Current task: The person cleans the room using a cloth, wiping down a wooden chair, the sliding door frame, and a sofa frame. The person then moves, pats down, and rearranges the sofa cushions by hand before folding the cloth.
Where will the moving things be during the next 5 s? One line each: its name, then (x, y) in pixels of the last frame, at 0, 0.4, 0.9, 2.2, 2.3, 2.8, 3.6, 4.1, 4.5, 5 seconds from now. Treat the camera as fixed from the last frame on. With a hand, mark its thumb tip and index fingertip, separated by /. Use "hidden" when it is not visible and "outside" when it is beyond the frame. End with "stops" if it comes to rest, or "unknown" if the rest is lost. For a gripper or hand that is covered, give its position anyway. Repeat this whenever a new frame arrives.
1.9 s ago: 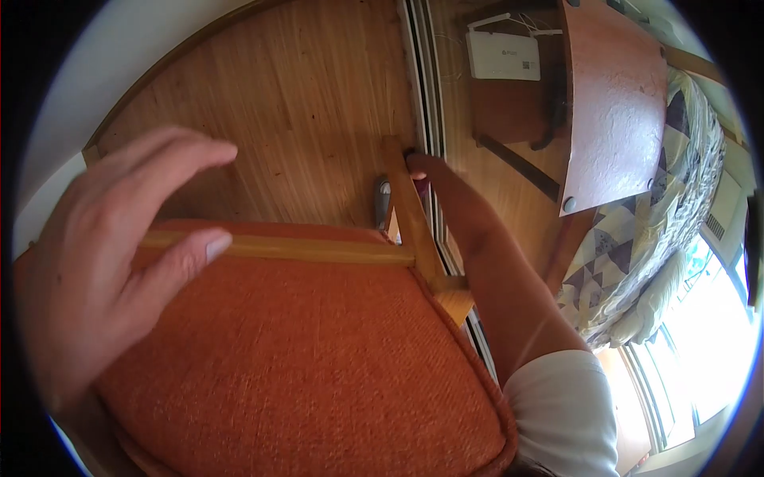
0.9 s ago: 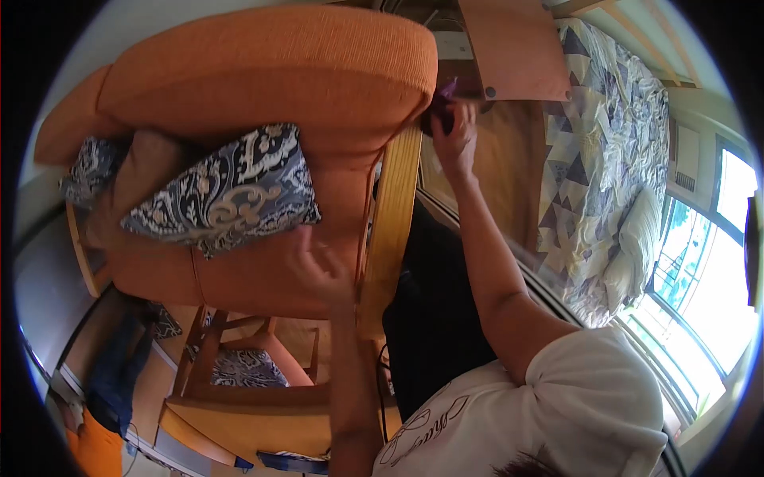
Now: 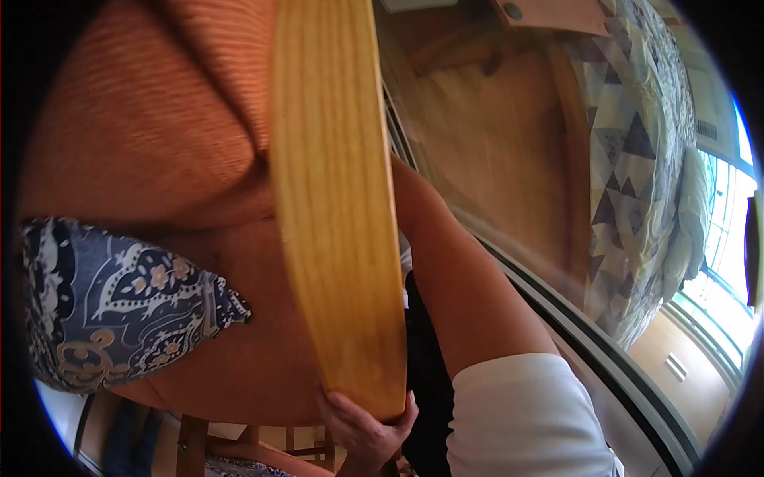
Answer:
purple cloth: (390, 185) (390, 200) hidden (334, 190) (330, 205) (328, 235) (327, 285) (470, 320) (554, 335) (725, 319)
left hand: (408, 395)/(332, 384) (404, 394)/(332, 386) (406, 397)/(332, 386) (393, 399)/(321, 389) (389, 401)/(319, 390) (391, 407)/(318, 400) (399, 409)/(322, 420) (397, 431)/(347, 453) (556, 443)/(544, 447) (618, 437)/(610, 437)
right hand: (363, 125)/(366, 110) (387, 211)/(396, 198) (357, 119)/(359, 108) (325, 158)/(336, 151) (311, 172)/(324, 162) (321, 331)/(326, 308) (335, 324)/(332, 299) (360, 391)/(353, 372) (526, 356)/(518, 353) (703, 336)/(683, 335)

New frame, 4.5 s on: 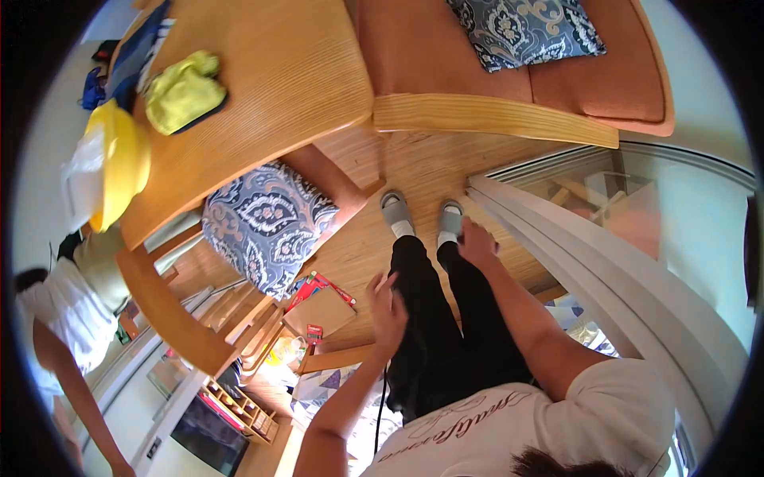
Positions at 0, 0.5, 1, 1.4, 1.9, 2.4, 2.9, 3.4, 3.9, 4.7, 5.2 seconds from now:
purple cloth: (487, 247) (557, 386) hidden hidden hidden (472, 215) (521, 160) (548, 129) (439, 123) (423, 126) (416, 130)
left hand: (400, 290)/(399, 275) (380, 396)/(384, 380) (322, 368)/(324, 351) (306, 364)/(308, 348) (294, 359)/(295, 344) (418, 233)/(419, 217) (496, 129)/(487, 98) (496, 132)/(483, 99) (486, 138)/(480, 106) (490, 145)/(487, 101) (493, 135)/(484, 99)
right hand: (460, 236)/(464, 228) (538, 374)/(533, 347) (479, 435)/(482, 414) (452, 463)/(451, 445) (437, 458)/(438, 443) (475, 211)/(486, 209) (491, 123)/(507, 126) (547, 129)/(553, 128) (431, 129)/(439, 121) (423, 137)/(422, 128) (413, 125)/(420, 118)

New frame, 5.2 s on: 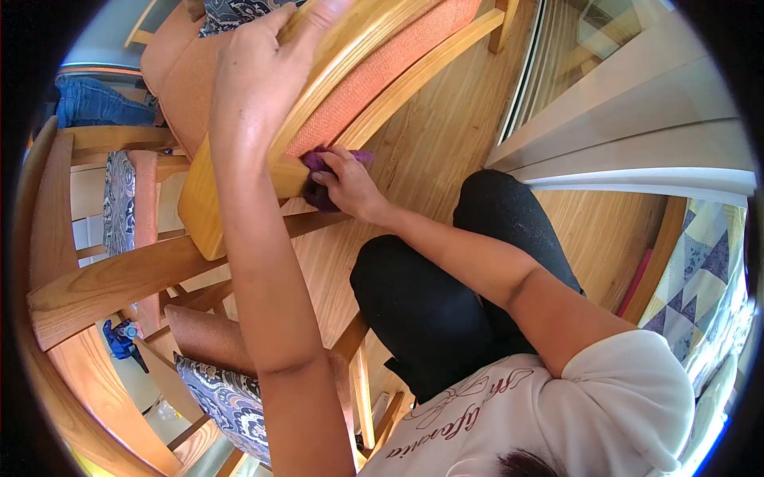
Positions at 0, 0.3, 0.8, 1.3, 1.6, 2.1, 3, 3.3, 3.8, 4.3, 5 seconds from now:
purple cloth: (325, 176) (286, 181) (358, 181) (375, 168) (492, 49) (506, 40) outside (363, 70) outside (189, 244) outside
left hand: (364, 4)/(297, 5) outside/(279, 14) outside/(284, 29) (374, 23)/(295, 0) (374, 39)/outside (369, 36)/outside (378, 33)/outside outside/(282, 3) (258, 127)/(230, 95) (249, 273)/(232, 243) (204, 277)/(210, 236)
right hand: (312, 175)/(310, 155) (271, 181)/(268, 144) (361, 151)/(356, 150) (384, 136)/(378, 140) (505, 47)/(493, 39) (491, 1)/(492, 10) outside (404, 12)/(391, 1) unknown

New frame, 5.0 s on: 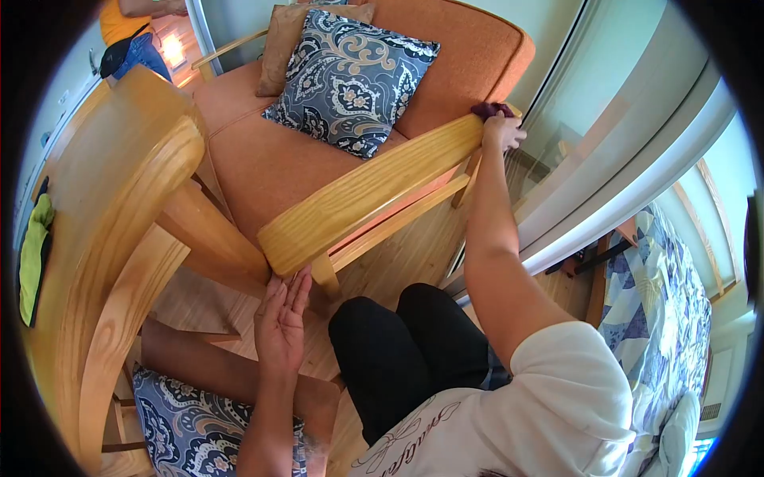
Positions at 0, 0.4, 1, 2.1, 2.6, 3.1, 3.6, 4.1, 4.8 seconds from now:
purple cloth: (491, 112) (512, 105) (477, 188) hidden hidden hidden hidden hidden hidden
orange sofa with wooden arms: (310, 149) (310, 149) (310, 149) (310, 149) (310, 149) (310, 149) (299, 149) (307, 143) (285, 158)
left hand: (279, 283)/(288, 261) (279, 276)/(295, 265) (275, 272)/(292, 270) (267, 264)/(269, 269) (264, 274)/(267, 275) (280, 265)/(269, 270) (311, 240)/(314, 238) (313, 226)/(314, 231) (333, 224)/(340, 226)
right hand: (498, 109)/(515, 119) (523, 106)/(526, 113) (467, 174)/(472, 178) (452, 174)/(462, 177) (452, 188)/(462, 190) (453, 195)/(462, 197) (449, 201)/(457, 203) (445, 217)/(454, 220) (420, 237)/(429, 237)

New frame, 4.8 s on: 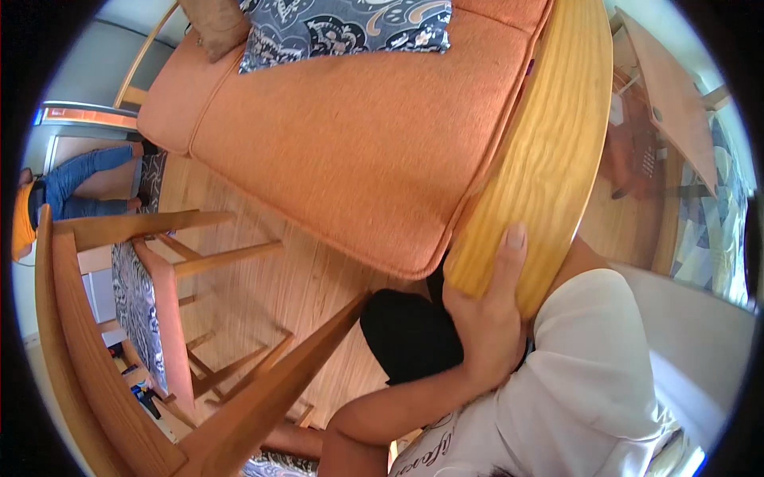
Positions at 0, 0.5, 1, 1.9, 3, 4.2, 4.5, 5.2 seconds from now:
purple cloth: hidden hidden (453, 241) (448, 230) (463, 340) (439, 285) (423, 291) (255, 255)
orange sofa with wooden arms: (310, 107) (314, 174) (314, 174) (314, 174) (300, 52) (319, 56) (318, 75) (318, 63)
left hand: (511, 229)/(508, 219) (413, 325)/(413, 299) (383, 341)/(379, 330) (376, 320)/(369, 309) (489, 245)/(528, 208) (494, 260)/(535, 251) (437, 236)/(445, 210) (237, 251)/(245, 240)
right hand: (521, 156)/(527, 153) (483, 170)/(485, 161) (455, 234)/(454, 220) (436, 242)/(428, 231) (494, 296)/(505, 272) (513, 271)/(488, 263) (476, 268)/(466, 255) (230, 126)/(240, 141)

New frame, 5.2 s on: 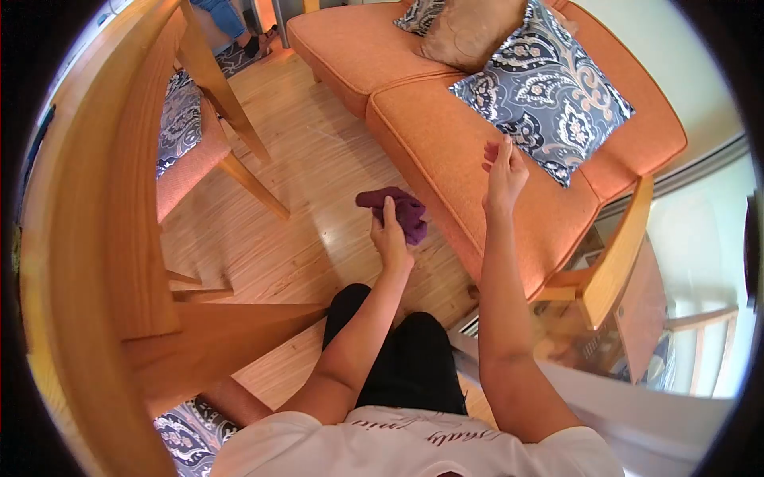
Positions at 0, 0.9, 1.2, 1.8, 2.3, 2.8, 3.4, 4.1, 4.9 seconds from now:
purple cloth: (398, 212) (373, 67) (393, 69) (394, 77) (398, 78) (389, 69) outside outside outside
blue paisley cushion: (546, 95) (546, 95) (546, 95) (546, 95) (546, 95) (546, 95) (569, 35) outside outside
brown cushion: (475, 30) (475, 30) (475, 30) (475, 30) (475, 30) (475, 30) (475, 30) (510, 43) (503, 84)
blue paisley cushion: (420, 16) (420, 16) (420, 16) (420, 16) (420, 16) (420, 16) (420, 16) (472, 22) outside
left hand: (388, 196)/(394, 194) (379, 62)/(374, 64) (404, 64)/(394, 69) (407, 73)/(394, 76) (406, 72)/(395, 78) (391, 56)/(384, 68) outside outside outside
right hand: (507, 133)/(488, 140) (505, 130)/(509, 134) (501, 145)/(505, 150) (502, 150)/(505, 152) (504, 147)/(505, 150) (496, 147)/(498, 145) (540, 23)/(537, 4) outside outside/(487, 5)

